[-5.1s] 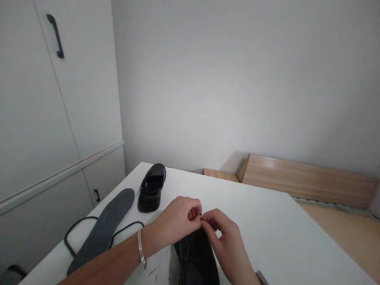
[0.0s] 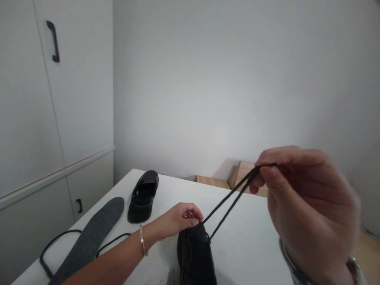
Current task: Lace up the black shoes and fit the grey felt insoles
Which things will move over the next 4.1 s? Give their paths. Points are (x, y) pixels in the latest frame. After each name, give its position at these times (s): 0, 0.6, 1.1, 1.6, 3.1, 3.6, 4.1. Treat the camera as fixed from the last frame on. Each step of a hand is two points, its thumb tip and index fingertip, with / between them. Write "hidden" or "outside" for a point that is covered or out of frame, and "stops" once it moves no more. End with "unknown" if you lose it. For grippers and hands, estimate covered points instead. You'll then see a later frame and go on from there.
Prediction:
black leather shoe: (196, 257) (197, 254) (199, 251) stops
black shoelace: (229, 206) (231, 193) (236, 191) (241, 198) (214, 239) (209, 242) (207, 243)
left hand: (201, 225)/(203, 222) (209, 209)/(211, 225) (248, 146)/(244, 153) (255, 152)/(262, 158) (178, 225)/(179, 230) (184, 241)/(188, 245) (187, 244)/(195, 234)
right hand: (260, 170)/(270, 164) (250, 145)/(253, 145) (253, 145)/(258, 143) (250, 142)/(256, 139) (227, 254)/(222, 257) unknown

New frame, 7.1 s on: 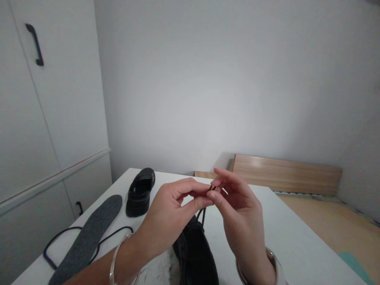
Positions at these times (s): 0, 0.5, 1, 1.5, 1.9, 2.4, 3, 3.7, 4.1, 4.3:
black leather shoe: (196, 255) (196, 255) (196, 255) (196, 255) (196, 255) (196, 255) (193, 234) (192, 245) (193, 256) (193, 256)
black shoelace: (203, 214) (203, 213) (196, 230) (195, 229) (193, 230) (195, 231) (197, 229) (194, 231) (204, 229) (204, 226)
left hand: (215, 198)/(217, 197) (210, 193)/(205, 189) (139, 201)/(137, 200) (146, 187)/(145, 187) (169, 230)/(177, 235) (175, 241)/(181, 251) (185, 253)/(192, 239) (180, 240)/(188, 237) (186, 199)/(191, 207) (201, 203)/(205, 209)
right hand: (209, 190)/(212, 177) (215, 192)/(213, 191) (270, 217)/(270, 218) (272, 223)/(273, 223) (215, 234)/(209, 238) (213, 242)/(204, 244) (212, 241)/(200, 240) (202, 243)/(193, 244) (219, 207)/(217, 211) (211, 215)/(209, 215)

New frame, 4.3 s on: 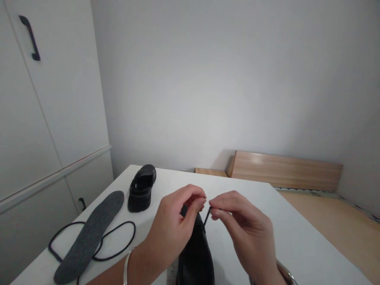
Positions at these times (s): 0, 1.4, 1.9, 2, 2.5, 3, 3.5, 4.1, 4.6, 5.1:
black leather shoe: (196, 253) (196, 253) (196, 253) (196, 253) (193, 241) (193, 243) (197, 243) stops
black shoelace: (206, 219) (195, 227) (194, 226) (194, 227) (192, 223) (194, 226) (199, 228) (201, 223) (195, 230) (201, 228)
left hand: (203, 197)/(206, 203) (172, 229)/(176, 235) (173, 239)/(181, 246) (175, 240)/(181, 249) (186, 248)/(194, 233) (181, 241)/(189, 244) (206, 225)/(206, 227) (201, 233)/(205, 233) (173, 225)/(173, 232) (206, 227)/(206, 240)
right hand: (213, 208)/(210, 208) (219, 237)/(217, 239) (213, 238)/(204, 241) (211, 238)/(203, 242) (207, 246)/(195, 231) (207, 245)/(197, 248) (202, 220)/(201, 224) (198, 221)/(191, 228) (222, 227)/(221, 235) (205, 226)/(200, 223)

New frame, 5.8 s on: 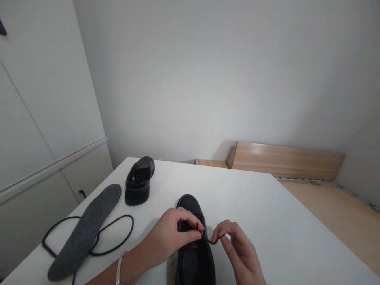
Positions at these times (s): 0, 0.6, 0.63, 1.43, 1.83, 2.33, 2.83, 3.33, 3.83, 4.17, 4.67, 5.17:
black leather shoe: (195, 247) (195, 247) (195, 247) (195, 247) (197, 245) (259, 211) (264, 204) stops
black leather shoe: (140, 181) (140, 181) (140, 181) (140, 181) (140, 173) (160, 204) (174, 218) (189, 233) (189, 230) (189, 231) (190, 232) (190, 234)
black shoelace: (207, 237) (204, 220) (204, 220) (194, 223) (260, 192) stops
left hand: (201, 235)/(204, 232) (209, 228)/(209, 229) (208, 228)/(210, 228) (183, 236)/(182, 236) (144, 191)/(148, 181) (161, 207)/(166, 201) unknown
right hand: (223, 234)/(218, 241) (200, 223)/(192, 223) (201, 223)/(193, 223) (205, 225)/(203, 222) (212, 236)/(205, 220) (271, 201)/(267, 196) (232, 189)/(228, 188) (203, 207)/(197, 206) (200, 214)/(198, 207) stops

